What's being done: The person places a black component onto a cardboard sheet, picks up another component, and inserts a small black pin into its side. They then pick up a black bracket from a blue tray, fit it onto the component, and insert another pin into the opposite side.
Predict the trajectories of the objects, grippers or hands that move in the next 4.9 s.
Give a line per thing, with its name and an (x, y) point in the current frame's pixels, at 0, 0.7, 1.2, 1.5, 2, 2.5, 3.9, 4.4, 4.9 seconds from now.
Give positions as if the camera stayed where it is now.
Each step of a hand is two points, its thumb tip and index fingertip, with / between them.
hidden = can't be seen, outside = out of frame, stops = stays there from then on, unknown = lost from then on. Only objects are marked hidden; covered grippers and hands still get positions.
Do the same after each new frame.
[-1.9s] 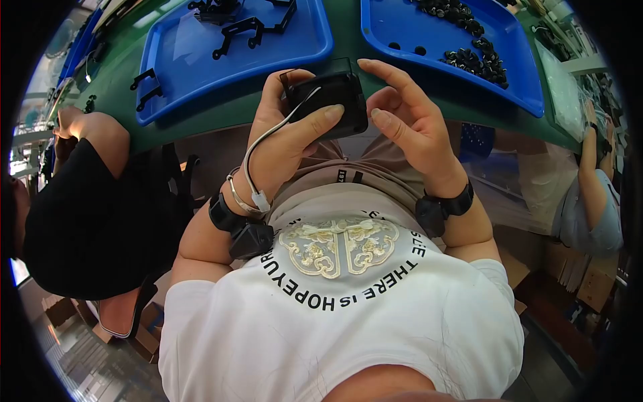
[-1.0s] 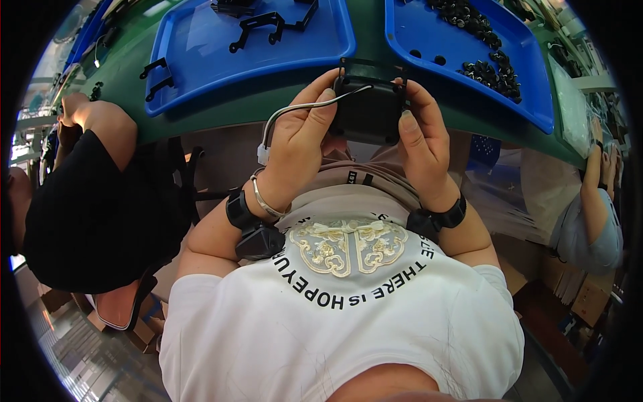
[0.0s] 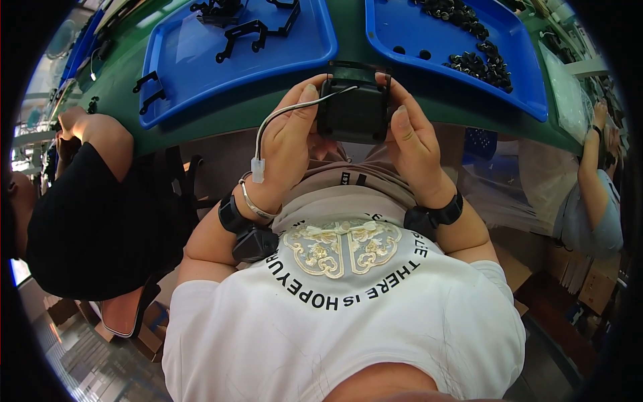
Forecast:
black component with bracket and white cable: (354, 109) outside outside outside outside stops
left hand: (315, 90)/(330, 80) (356, 6)/(366, 3) (392, 48)/(400, 32) (396, 58)/(406, 40) (398, 64)/(408, 45) (405, 84)/(415, 71) outside outside outside
right hand: (398, 109)/(379, 76) outside outside outside outside outside outside outside outside

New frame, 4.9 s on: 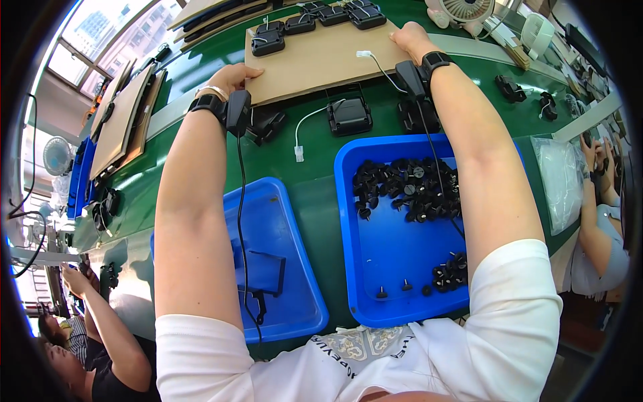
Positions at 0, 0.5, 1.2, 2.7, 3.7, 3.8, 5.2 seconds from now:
cardboard sheet carrying black components: (323, 56) (331, 29) (483, 122) (483, 278) (490, 288) (488, 289) (498, 240)
black component with white cable: (360, 7) hidden hidden (474, 109) (554, 172) (550, 178) (448, 277)
left hand: (262, 67)/(260, 71) (251, 41)/(252, 38) (360, 125)/(352, 99) (413, 298)/(408, 251) (420, 314)/(447, 299) (422, 314)/(448, 299) (457, 305)/(479, 288)
right hand: (391, 34)/(397, 35) (414, 7)/(425, 8) (545, 103)/(540, 103) (489, 122)/(505, 100) (555, 258)/(583, 191) (547, 265)/(578, 198) (437, 330)/(469, 282)

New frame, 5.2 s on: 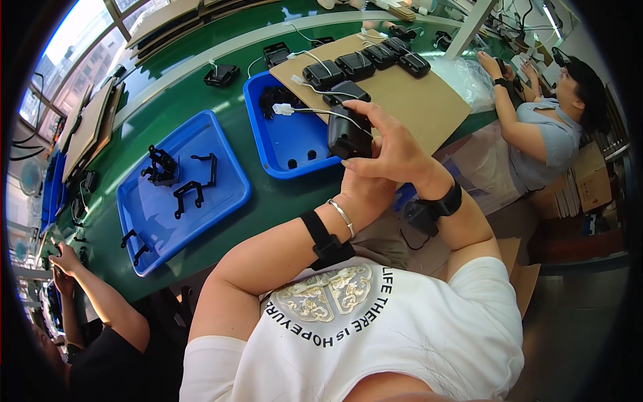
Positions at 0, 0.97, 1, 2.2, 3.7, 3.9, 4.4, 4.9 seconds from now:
cardboard sheet carrying black components: (377, 92) (377, 117) stops
black component with white cable: (350, 132) (229, 239) (230, 239) (233, 222) (239, 217) (241, 216) (247, 223) (249, 225)
black U-shaped bracket: (187, 189) (187, 189) (187, 189) hidden (262, 238) (265, 240) (271, 248) (270, 251)
small black knob-headed pin: (292, 163) (292, 163) (292, 163) (292, 163) (292, 163) (295, 156) (302, 142) (290, 167)
left hand: (385, 176)/(397, 153) (215, 234)/(226, 219) (216, 234)/(226, 219) (216, 218)/(229, 202) (237, 218)/(221, 201) (239, 221)/(223, 200) (250, 231)/(231, 203) (252, 236)/(235, 205)
right hand: (352, 162)/(348, 102) (225, 171)/(214, 159) (228, 172)/(218, 162) (259, 169)/(253, 160) (262, 198)/(273, 193) (288, 152)/(296, 146) (303, 147)/(301, 139) (292, 176)/(286, 165)

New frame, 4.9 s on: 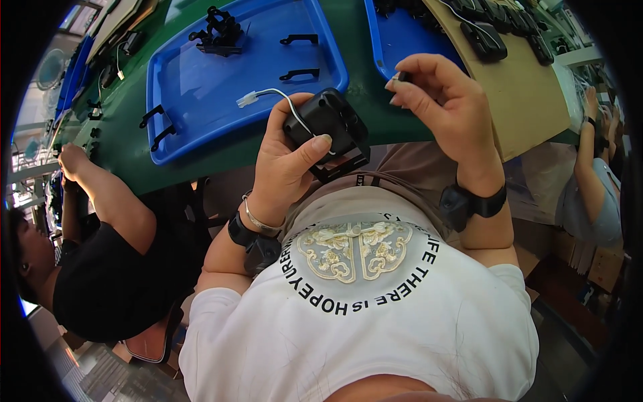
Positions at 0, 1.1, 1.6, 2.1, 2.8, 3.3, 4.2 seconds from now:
black U-shaped bracket: (344, 166) (341, 179) (343, 171) (342, 170) (344, 172) (349, 158) (339, 147)
small black knob-headed pin: (401, 77) (364, 131) (367, 127) (364, 127) (367, 130) (363, 114) (346, 105)
left hand: (327, 141)/(311, 96) (350, 150)/(322, 106) (348, 143)/(324, 104) (345, 142)/(319, 104) (346, 144)/(325, 106) (335, 138)/(315, 100) (320, 127)/(294, 103)
right hand: (402, 88)/(399, 73) (361, 138)/(375, 127) (373, 123)/(374, 126) (363, 133)/(376, 132) (366, 135)/(375, 129) (381, 152)/(363, 101) (372, 171)/(350, 101)

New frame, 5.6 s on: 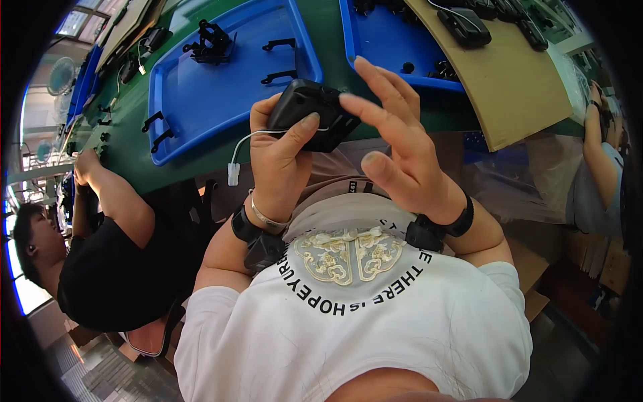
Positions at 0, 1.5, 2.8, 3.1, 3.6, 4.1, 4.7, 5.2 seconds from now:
black component with white cable: (309, 114) (331, 136) (328, 131) (345, 140) (347, 153) (325, 130) (325, 133) (330, 133)
black U-shaped bracket: (339, 136) (344, 176) (342, 170) (359, 178) (364, 133) (317, 96) (312, 98) (322, 99)
small black knob-headed pin: (339, 96) (365, 125) (366, 122) hidden hidden hidden hidden hidden
small black knob-headed pin: (408, 67) (408, 67) (408, 67) (408, 67) (409, 51) (409, 42) (360, 129) (367, 135)
left hand: (315, 121)/(287, 97) (340, 135)/(319, 109) (337, 130)/(313, 99) (342, 153)/(328, 102) (340, 160)/(346, 115) (319, 131)/(332, 108) (322, 129)/(330, 109) (338, 138)/(331, 108)
right hand: (353, 146)/(350, 88) (362, 132)/(353, 104) (367, 135)/(357, 105) (361, 144)/(359, 100) (400, 56)/(416, 40) (400, 57)/(405, 43) (364, 138)/(365, 118) (365, 136)/(377, 128)

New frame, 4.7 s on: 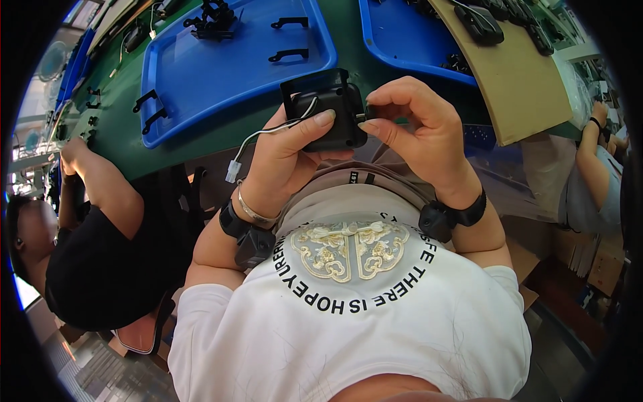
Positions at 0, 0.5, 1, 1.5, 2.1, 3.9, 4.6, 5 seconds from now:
black component with white cable: (327, 119) (333, 119) (328, 115) (332, 115) (336, 110) (316, 95) stops
black U-shaped bracket: (314, 80) (326, 82) (319, 81) (323, 81) (331, 76) (296, 77) (287, 76) (288, 78)
small black knob-headed pin: (369, 114) (375, 121) (371, 114) (373, 116) (379, 111) (351, 95) (346, 80) (345, 77)
left hand: (324, 114)/(333, 94) (342, 123)/(334, 92) (338, 120)/(327, 90) (342, 118)/(328, 87) (348, 116)/(334, 84) (335, 114)/(314, 85) (326, 104)/(304, 81) (326, 103)/(302, 81)
right hand: (368, 126)/(371, 105) (370, 124)/(382, 116) (376, 114)/(376, 111) (371, 116)/(374, 113) (383, 114)/(383, 106) (374, 133)/(372, 83) (361, 129)/(355, 73) (359, 126)/(363, 64)

